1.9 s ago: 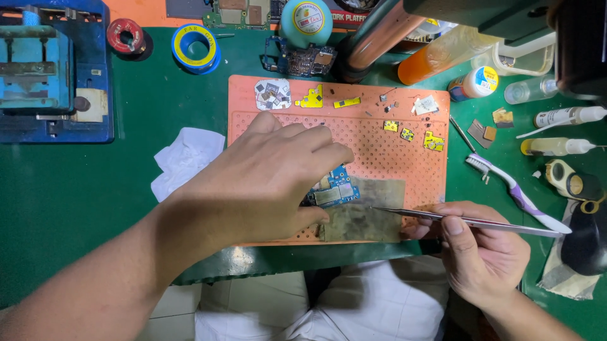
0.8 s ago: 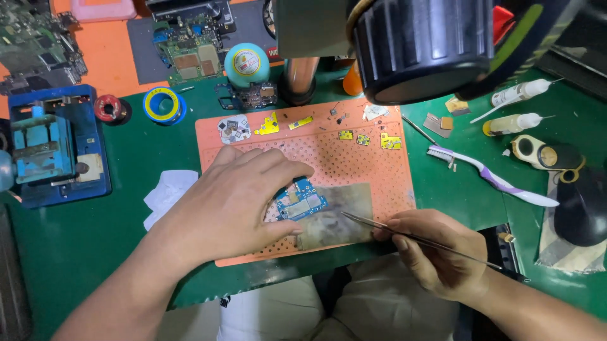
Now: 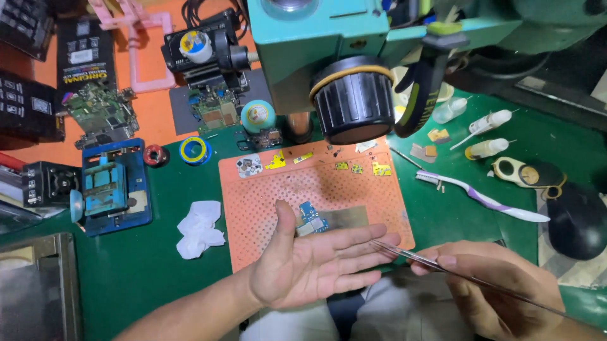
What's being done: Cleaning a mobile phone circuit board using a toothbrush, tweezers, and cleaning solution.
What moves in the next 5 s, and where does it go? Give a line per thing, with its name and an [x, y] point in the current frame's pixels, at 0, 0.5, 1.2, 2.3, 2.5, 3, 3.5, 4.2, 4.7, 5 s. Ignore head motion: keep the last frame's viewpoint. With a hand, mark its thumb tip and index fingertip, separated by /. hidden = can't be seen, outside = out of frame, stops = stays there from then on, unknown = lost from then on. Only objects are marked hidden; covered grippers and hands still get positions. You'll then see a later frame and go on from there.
metal tweezers: [469, 279] [475, 278] [462, 213] [473, 238] stops
cream folding magnifier loupe: [525, 173] [525, 173] [525, 173] [424, 286] [399, 287] [424, 274] [408, 281] [405, 276] [406, 281] [394, 282]
left hand: [281, 203]/[383, 228] [273, 210]/[380, 237] [265, 209]/[375, 218] [245, 238]/[372, 228] [225, 252]/[367, 233] [219, 242]/[370, 222] [206, 261]/[352, 226] [197, 223]/[362, 221] [196, 218]/[364, 221] [197, 214]/[364, 222]
right hand: [459, 281]/[445, 260] [453, 277]/[438, 258] [507, 226]/[487, 205] [412, 319]/[407, 281] [405, 316]/[397, 262] [424, 304]/[403, 226] [409, 318]/[396, 235] [403, 318]/[413, 241] [408, 330]/[409, 245] [402, 334]/[403, 246]

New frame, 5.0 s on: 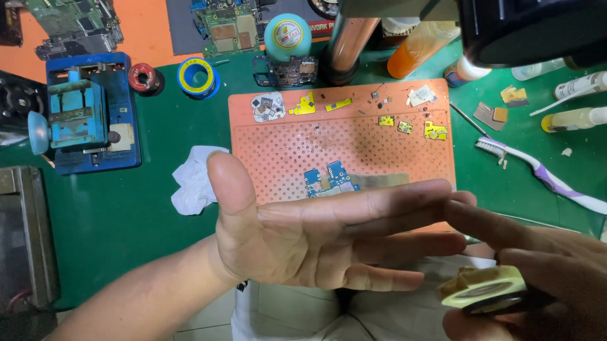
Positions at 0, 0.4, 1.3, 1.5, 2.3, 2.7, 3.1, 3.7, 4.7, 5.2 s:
metal tweezers: [527, 222] [527, 222] [527, 222] [527, 222] [583, 198] [601, 252] [574, 246] [580, 250] [549, 238] [567, 242]
cream folding magnifier loupe: [487, 289] [487, 294] outside outside outside stops
left hand: [211, 161]/[446, 198] [212, 162]/[443, 199] [288, 189]/[443, 191] [360, 228]/[434, 195] [390, 223]/[406, 210] [389, 218]/[404, 202] [391, 214]/[406, 197] [386, 215]/[398, 165] [382, 201]/[359, 135] [377, 202]/[357, 135]
right hand: [455, 338]/[503, 238] [456, 336]/[504, 237] [587, 175]/outside [595, 166]/outside [579, 236]/[587, 219] [508, 260]/[528, 229] [492, 247]/[507, 221] [494, 249]/[514, 224] [472, 238]/[487, 214] [495, 241]/[507, 214]

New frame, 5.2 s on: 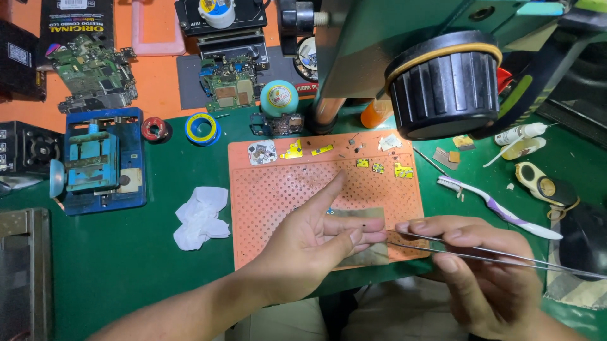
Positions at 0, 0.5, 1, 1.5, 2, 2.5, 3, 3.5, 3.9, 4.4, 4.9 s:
metal tweezers: [497, 258] [463, 239] [476, 231] stops
cream folding magnifier loupe: [543, 185] [543, 185] [557, 186] [597, 190] [566, 333] [511, 305] [499, 302] [499, 303] outside [600, 199] outside
tiny black chip: [364, 225] [361, 221] [362, 221] [410, 222] [478, 241] [473, 228] [473, 230] [473, 230] [466, 230] [454, 244] [453, 246]
left hand: [356, 231]/[339, 175] [356, 225]/[338, 173] [358, 228]/[339, 172] [414, 235]/[380, 165] [483, 251]/[423, 156] [473, 240]/[410, 145] [471, 242]/[416, 148] [469, 243]/[419, 147] [466, 237]/[416, 153] [458, 248]/[417, 180] [459, 249]/[416, 181]
right hand: [448, 260]/[453, 238] [495, 250]/[490, 247] [543, 218]/[574, 198] [562, 207]/[581, 190] [492, 329]/[482, 280] [490, 307]/[472, 253] [490, 280]/[465, 212] [486, 288]/[462, 217] [533, 280]/[538, 244] [558, 203]/[576, 184] [502, 248]/[503, 243]

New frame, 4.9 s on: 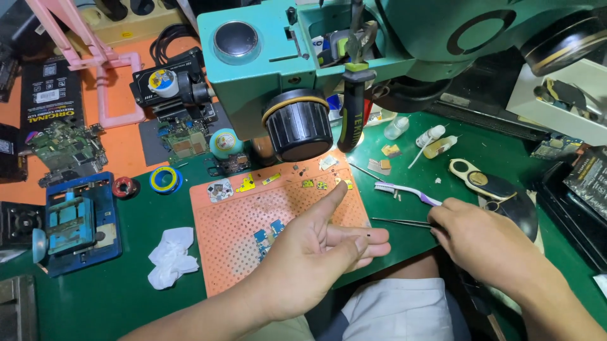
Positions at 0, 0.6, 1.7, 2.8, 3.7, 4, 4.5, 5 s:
metal tweezers: [417, 224] [498, 251] [481, 285] [483, 283] [481, 260] [481, 260] [481, 270] [482, 284]
tiny black chip: [368, 236] [373, 249] [372, 251] [372, 253] [372, 258] stops
left hand: [363, 236]/[339, 189] [369, 250]/[343, 193] [368, 249]/[342, 193] [371, 255]/[341, 194] [372, 256]/[343, 197] [371, 257]/[343, 197] [373, 256]/[342, 201] [371, 257]/[346, 204]
right hand: [436, 233]/[439, 229] [456, 258]/[473, 239] [430, 278]/[431, 267] [432, 275]/[430, 264] [436, 271]/[430, 248] [435, 270]/[431, 249] [438, 276]/[433, 259] [433, 279]/[435, 271]

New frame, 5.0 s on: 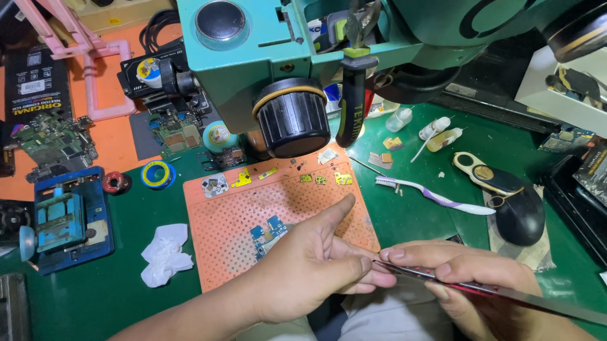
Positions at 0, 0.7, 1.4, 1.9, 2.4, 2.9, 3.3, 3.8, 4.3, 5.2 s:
metal tweezers: [491, 290] [489, 286] [489, 289] [489, 296] [488, 284] [487, 283] [487, 285] [489, 287] [397, 237] [374, 234]
tiny black chip: [374, 261] [375, 263] [375, 263] [375, 263] [375, 264] [375, 265] [376, 265] [377, 264] [332, 238] [318, 238]
left hand: [372, 258]/[346, 201] [374, 259]/[346, 201] [373, 259]/[346, 202] [373, 262]/[347, 204] [371, 261]/[349, 202] [371, 262]/[350, 201] [371, 262]/[349, 200] [371, 262]/[351, 200] [269, 200]/[277, 160] [265, 255]/[285, 190]
right hand: [439, 284]/[441, 276] [440, 285]/[443, 275] [440, 289]/[440, 276] [440, 292]/[441, 279] [439, 287]/[443, 274] [439, 289]/[443, 273] [439, 290]/[443, 275] [441, 288]/[446, 275] [362, 242]/[355, 238] [346, 242]/[346, 230]

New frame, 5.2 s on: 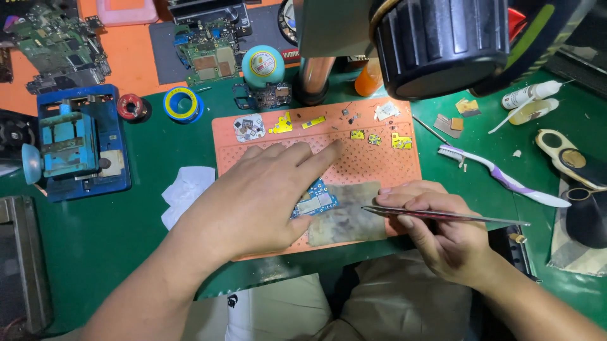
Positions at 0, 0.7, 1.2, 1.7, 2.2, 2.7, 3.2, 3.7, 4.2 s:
metal tweezers: [446, 216] [473, 222] [472, 226] outside [526, 128] [507, 308] [469, 252] [449, 237] [445, 232]
small blue phone circuit board: [314, 201] [330, 211] [332, 209] stops
small needle bottle of yellow liquid: [533, 112] [533, 112] [533, 112] [533, 112] [532, 113] [430, 252] [285, 208] [294, 221] [296, 218]
left hand: [305, 219]/[339, 147] [320, 230]/[360, 158] [306, 229]/[357, 150] [340, 209]/[353, 188] [337, 181]/[278, 195] [394, 285]/[422, 246] [296, 227]/[282, 173] [307, 224]/[293, 207] [310, 221]/[296, 208]
right hand: [406, 220]/[408, 206] [427, 228]/[436, 208] [423, 231]/[434, 213] [606, 167]/[592, 172] [532, 133]/[537, 111] [433, 258]/[436, 227] [517, 235]/[458, 230] [489, 215]/[444, 226] [482, 212]/[438, 227]

